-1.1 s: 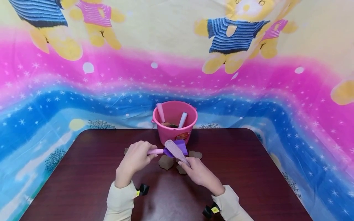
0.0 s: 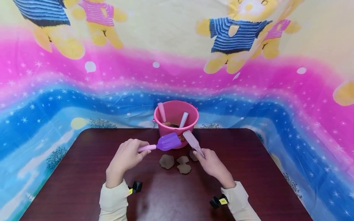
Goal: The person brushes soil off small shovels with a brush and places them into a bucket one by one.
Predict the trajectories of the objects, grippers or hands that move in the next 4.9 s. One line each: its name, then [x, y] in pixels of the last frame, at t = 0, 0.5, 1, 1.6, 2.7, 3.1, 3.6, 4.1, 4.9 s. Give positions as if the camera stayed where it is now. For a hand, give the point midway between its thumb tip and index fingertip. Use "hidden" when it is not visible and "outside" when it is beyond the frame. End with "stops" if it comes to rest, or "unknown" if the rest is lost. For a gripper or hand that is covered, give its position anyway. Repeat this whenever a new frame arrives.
purple shovel with pink handle: [160, 145] [165, 145] [170, 147] [174, 145] [173, 145] [169, 144] [167, 143] [168, 143] [172, 144]
pale mauve brush: [195, 145] [196, 144] [193, 144] [188, 147] [187, 147] [192, 144] [197, 141] [197, 142] [188, 145]
left hand: [152, 150] [155, 154] [165, 156] [168, 155] [168, 154] [165, 153] [162, 151] [163, 151] [167, 153]
right hand: [198, 157] [199, 156] [196, 158] [191, 159] [190, 160] [194, 158] [199, 155] [200, 154] [190, 158]

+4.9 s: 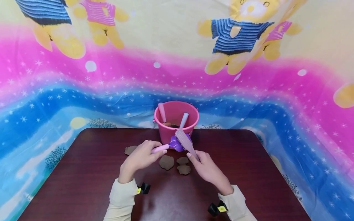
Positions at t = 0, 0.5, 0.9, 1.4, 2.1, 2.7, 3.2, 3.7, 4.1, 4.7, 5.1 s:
pale mauve brush: [189, 145] [184, 148] [188, 145] [194, 142] [199, 140] [199, 140] [194, 142] [184, 148] [185, 148] [188, 145] [194, 142]
right hand: [191, 159] [186, 161] [191, 159] [196, 157] [200, 154] [201, 153] [196, 157] [187, 161] [187, 161] [191, 160] [196, 157]

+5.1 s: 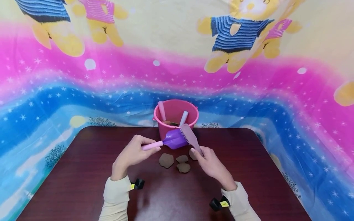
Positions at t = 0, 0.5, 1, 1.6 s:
purple shovel with pink handle: [166, 141] [164, 134] [167, 120] hidden
pale mauve brush: [193, 141] [206, 138] [213, 146] hidden
left hand: [161, 148] [160, 141] [162, 126] unknown
right hand: [195, 155] [209, 150] [217, 155] unknown

